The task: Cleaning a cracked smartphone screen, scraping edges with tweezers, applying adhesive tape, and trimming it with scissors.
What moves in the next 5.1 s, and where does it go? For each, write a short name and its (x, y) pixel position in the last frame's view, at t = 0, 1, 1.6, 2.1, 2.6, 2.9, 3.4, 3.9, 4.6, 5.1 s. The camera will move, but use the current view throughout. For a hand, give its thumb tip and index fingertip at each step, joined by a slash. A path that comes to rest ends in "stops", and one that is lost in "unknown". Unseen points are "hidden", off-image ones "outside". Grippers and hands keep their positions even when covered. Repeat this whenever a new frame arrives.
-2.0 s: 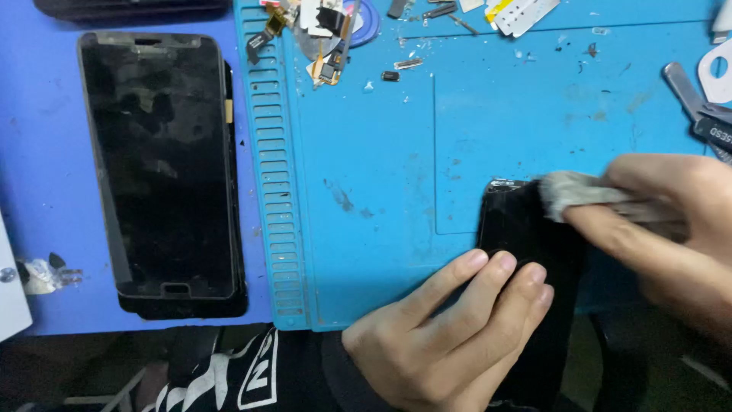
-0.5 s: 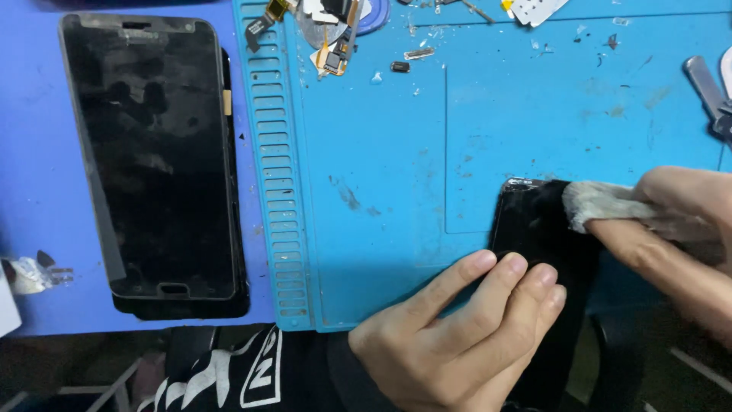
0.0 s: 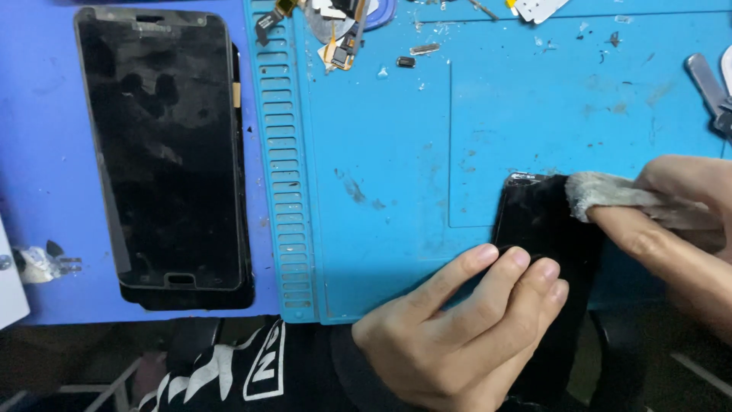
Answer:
grey cleaning cloth: (620, 196) (631, 194) (603, 190) (625, 194) (646, 197) (631, 197) (634, 204) (623, 184) (624, 181) (648, 181)
right hand: (604, 222)/(627, 227) (622, 220)/(612, 212) (603, 222)/(613, 217) unknown

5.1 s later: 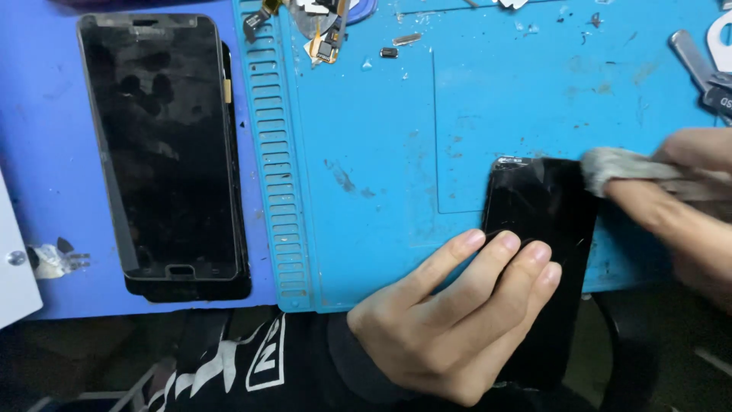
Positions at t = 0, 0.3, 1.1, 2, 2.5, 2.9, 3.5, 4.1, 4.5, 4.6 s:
cracked black smartphone screen: (531, 271) (525, 271) (524, 271) (526, 268) (525, 269) (531, 265) (525, 266) (518, 265) stops
grey cleaning cloth: (637, 169) (617, 169) (588, 168) (572, 193) (555, 193) (617, 186) (571, 166) (549, 169) (569, 160) (544, 162)
left hand: (531, 291)/(549, 260) (519, 290)/(543, 257) (516, 294)/(539, 258) (521, 294)/(541, 252) (520, 299)/(539, 254) (512, 293)/(534, 253) (510, 295)/(535, 252) (500, 296)/(526, 249) (498, 289)/(524, 247) (495, 292)/(526, 246)
right hand: (598, 212)/(576, 185) (609, 200)/(592, 197) (626, 224)/(573, 192) (604, 221)/(552, 199) (577, 222)/(552, 207) (629, 244)/(566, 210) (613, 220)/(557, 189) (588, 222)/(525, 183) (590, 214)/(549, 184) (595, 219)/(531, 181)

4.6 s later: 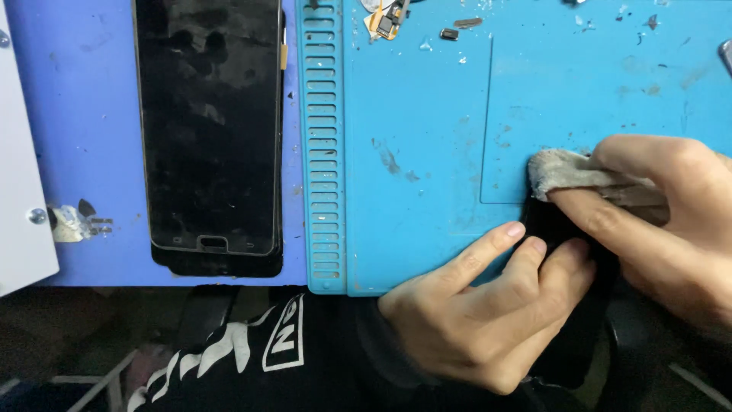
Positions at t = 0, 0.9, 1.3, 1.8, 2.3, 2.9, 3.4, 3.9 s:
grey cleaning cloth: (581, 174) (602, 195) (579, 171) (571, 168) (570, 177) (586, 199) (561, 195) (580, 198)
left hand: (543, 297)/(579, 253) (548, 300)/(578, 253) (548, 297)/(577, 249) (549, 296)/(577, 251) (554, 300)/(581, 254) (564, 297)/(585, 252) (565, 298)/(586, 253) (558, 296)/(591, 251)
right hand: (627, 234)/(568, 191) (615, 235)/(560, 200) (601, 224)/(560, 185) (606, 227)/(561, 185) (618, 223)/(565, 191) (613, 240)/(571, 198) (604, 245)/(551, 195) (592, 251)/(576, 204)

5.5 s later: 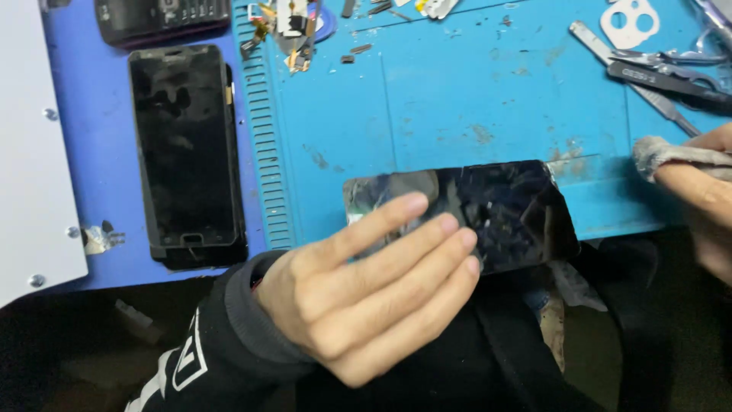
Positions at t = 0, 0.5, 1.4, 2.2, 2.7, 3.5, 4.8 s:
cracked black smartphone screen: (460, 222) (458, 204) (442, 212) (449, 226) (446, 221) (447, 225) (453, 223)
grey cleaning cloth: (679, 158) (645, 200) (664, 194) (632, 197) (600, 189) (591, 192) (589, 195)
left hand: (445, 278)/(472, 256) (477, 293)/(493, 250) (548, 245)/(517, 175) (523, 266)/(530, 238) (514, 259)/(526, 230) (514, 270)/(531, 236) (486, 271)/(499, 250)
right hand: (662, 189)/(641, 160) (650, 230)/(606, 206) (650, 231)/(620, 204) (646, 229)/(619, 213) (623, 219)/(592, 187) (580, 215)/(581, 185) (603, 232)/(566, 203)

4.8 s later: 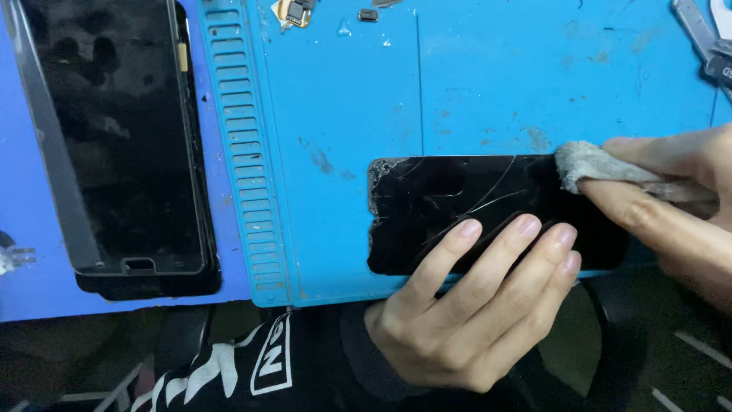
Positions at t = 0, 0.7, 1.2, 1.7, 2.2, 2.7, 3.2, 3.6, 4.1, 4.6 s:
cracked black smartphone screen: (499, 214) (507, 209) (502, 207) (506, 208) (503, 212) (508, 211) (505, 208) (505, 207) stops
grey cleaning cloth: (612, 168) (647, 163) (642, 160) (627, 160) (600, 167) (603, 161) (619, 157) (587, 159) (596, 151) (596, 155)
right hand: (621, 211)/(583, 176) (650, 206)/(626, 181) (663, 193)/(626, 172) (622, 188)/(603, 162) (596, 201)/(571, 169) (587, 187)/(585, 167) (631, 187)/(606, 169) (593, 195)/(555, 173) (578, 173)/(567, 169) (580, 180)/(563, 162)

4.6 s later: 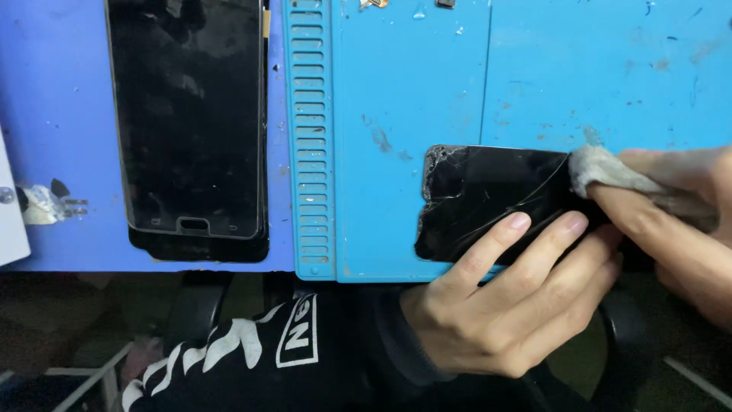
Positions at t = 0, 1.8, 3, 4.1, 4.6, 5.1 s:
cracked black smartphone screen: (543, 207) (540, 211) (557, 177) (565, 178) (566, 182) (558, 173)
grey cleaning cloth: (622, 175) hidden (670, 166) (567, 171) (538, 200) (645, 175)
left hand: (577, 291)/(607, 252) (580, 285)/(612, 249) (582, 288)/(627, 259) (544, 287)/(560, 257) (548, 294)/(567, 259) (543, 280)/(536, 265)

